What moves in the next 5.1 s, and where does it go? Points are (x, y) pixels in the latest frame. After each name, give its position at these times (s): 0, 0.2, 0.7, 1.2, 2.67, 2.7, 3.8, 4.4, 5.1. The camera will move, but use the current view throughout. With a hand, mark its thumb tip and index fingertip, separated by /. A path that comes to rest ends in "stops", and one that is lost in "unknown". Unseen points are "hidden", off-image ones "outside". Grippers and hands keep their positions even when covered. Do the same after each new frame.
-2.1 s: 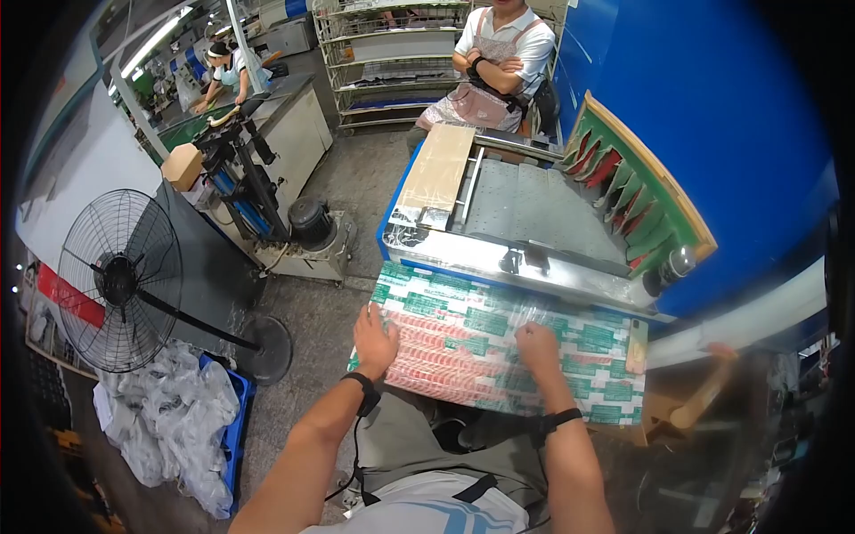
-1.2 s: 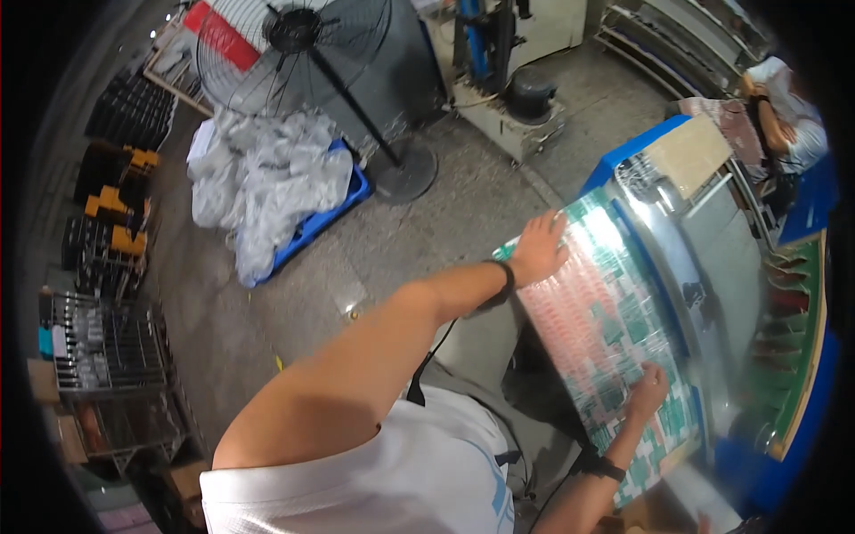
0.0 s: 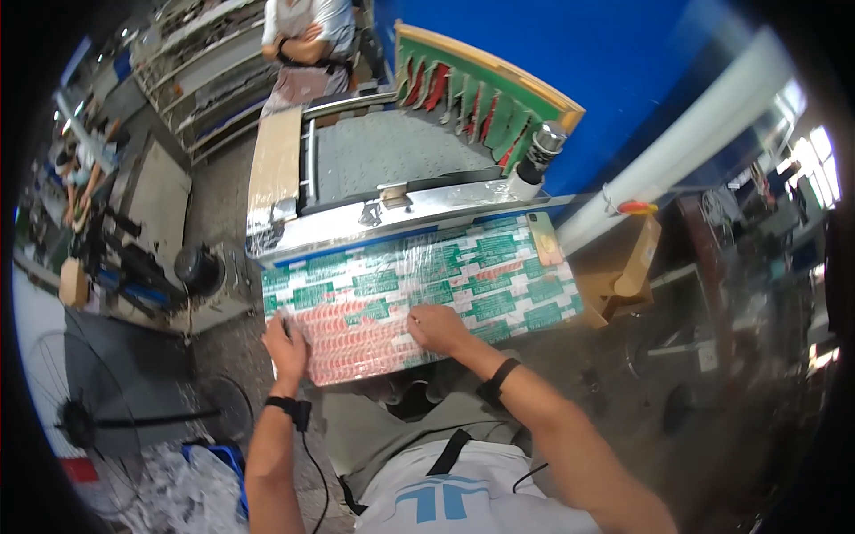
small awl with a rounded silvery handle: (413, 319) (458, 294) (459, 305) (461, 306) (464, 304) (464, 304) (473, 310) stops
left hand: (294, 329)/(279, 312) (315, 341)/(300, 319) (312, 341)/(298, 318) (314, 342)/(301, 321) (320, 342)/(303, 320) (320, 342)/(303, 321) (331, 342)/(312, 322) unknown
right hand: (414, 316)/(418, 317) (452, 296)/(456, 295) (458, 302)/(460, 301) (459, 302)/(462, 301) (461, 300)/(464, 300) (461, 300)/(464, 301) (469, 305)/(471, 303) stops

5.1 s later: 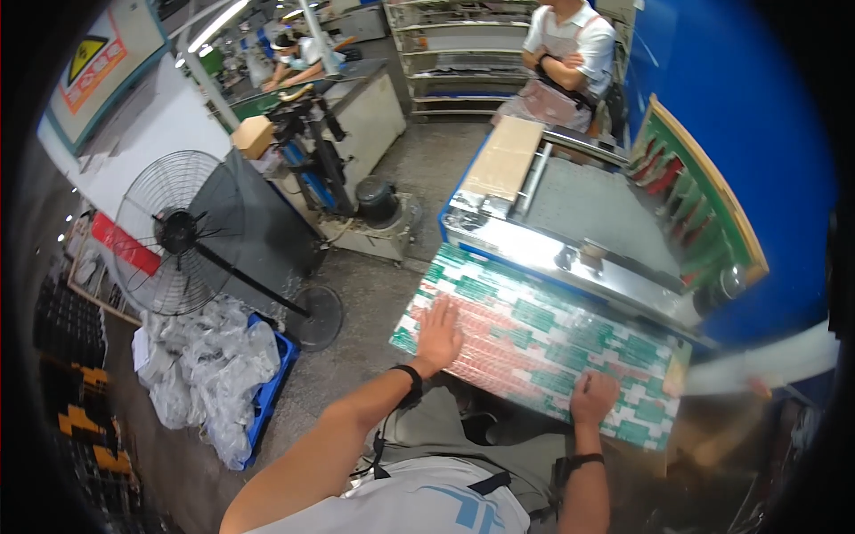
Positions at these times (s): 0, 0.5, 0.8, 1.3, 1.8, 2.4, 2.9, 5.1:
small awl with a rounded silvery handle: (586, 384) (582, 382) (583, 382) (585, 381) (606, 381) (590, 390) (577, 366) (568, 348)
right hand: (588, 378)/(590, 379) (583, 377)/(586, 377) (584, 375)/(585, 378) (585, 376)/(586, 378) (598, 377)/(604, 368) (582, 394)/(598, 379) (572, 375)/(569, 364) (561, 352)/(573, 349)

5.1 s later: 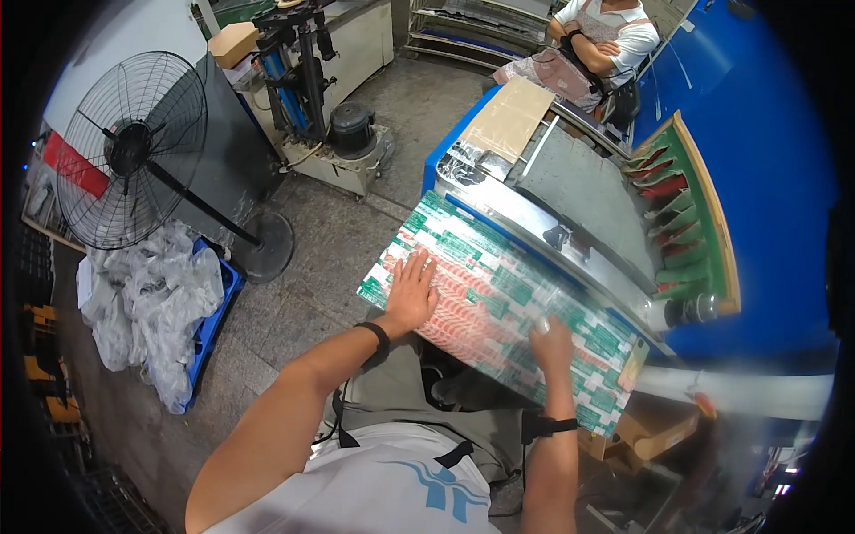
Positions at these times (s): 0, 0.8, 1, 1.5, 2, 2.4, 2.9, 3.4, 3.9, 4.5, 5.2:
small awl with a rounded silvery handle: (541, 326) (541, 325) (536, 319) (530, 333) (517, 331) (531, 341) (524, 334) (547, 345) (533, 340) (559, 355) (553, 357)
left hand: (434, 290)/(431, 262) (434, 288)/(432, 261) (432, 290)/(429, 263) (427, 290)/(428, 261) (425, 291)/(425, 260) (426, 290)/(426, 259) (420, 284)/(422, 255) (375, 226)/(368, 198) (248, 184)/(229, 157) (398, 235)/(383, 214) (396, 244)/(381, 225)
right hand: (534, 329)/(545, 328) (533, 328)/(543, 327) (527, 326)/(540, 322) (522, 337)/(533, 334) (514, 335)/(523, 328) (520, 342)/(530, 337) (517, 338)/(529, 329) (531, 344)/(542, 341) (525, 341)/(533, 342) (548, 363)/(570, 352) (544, 367)/(565, 350)

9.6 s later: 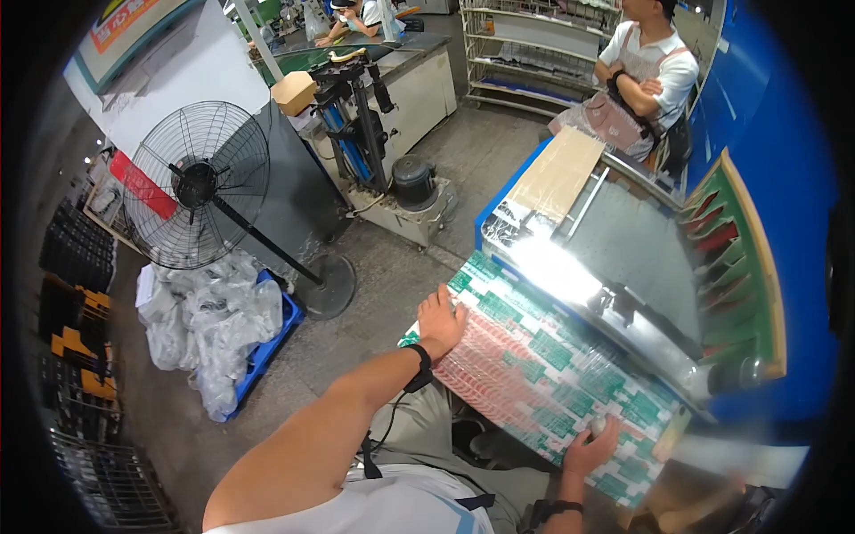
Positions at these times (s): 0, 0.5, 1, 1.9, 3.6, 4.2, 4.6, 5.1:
left hand: (462, 307)/(442, 285) (357, 294)/(334, 283) (335, 307)/(311, 295) (331, 296)/(309, 284) (373, 324)/(343, 306) (340, 163)/(349, 167) (370, 20)/(403, 16) (450, 319)/(455, 292)

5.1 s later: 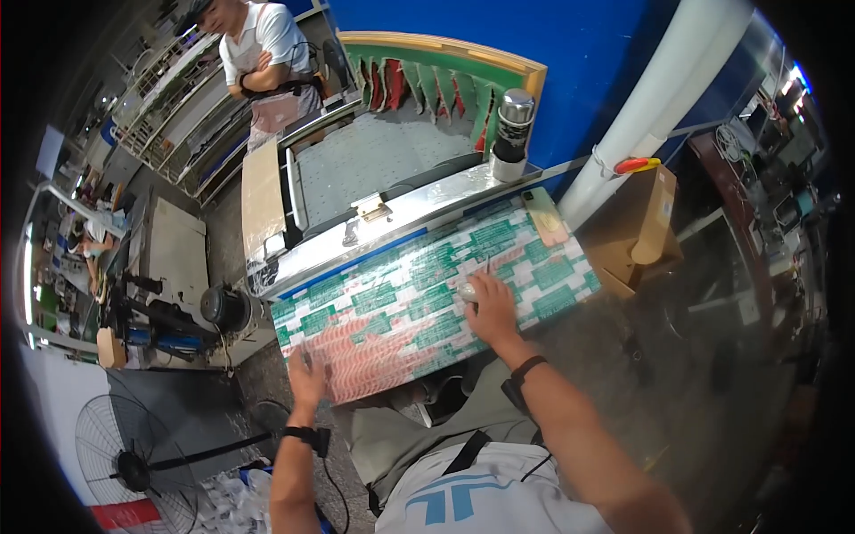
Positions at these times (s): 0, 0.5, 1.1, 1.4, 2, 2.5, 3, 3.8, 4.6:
small awl with a rounded silvery handle: (469, 291) (469, 292) (469, 290) (469, 291) (471, 294) (473, 291) (471, 290) (484, 284) (495, 290)
left hand: (315, 361)/(297, 344) (332, 361)/(309, 348) stops
right hand: (473, 304)/(472, 278) (475, 304)/(472, 279) (475, 303)/(473, 278) (475, 305)/(473, 279) (477, 306)/(475, 281) (476, 304)/(475, 279) (477, 305)/(475, 278) (487, 296)/(486, 267) (485, 292)/(495, 279)

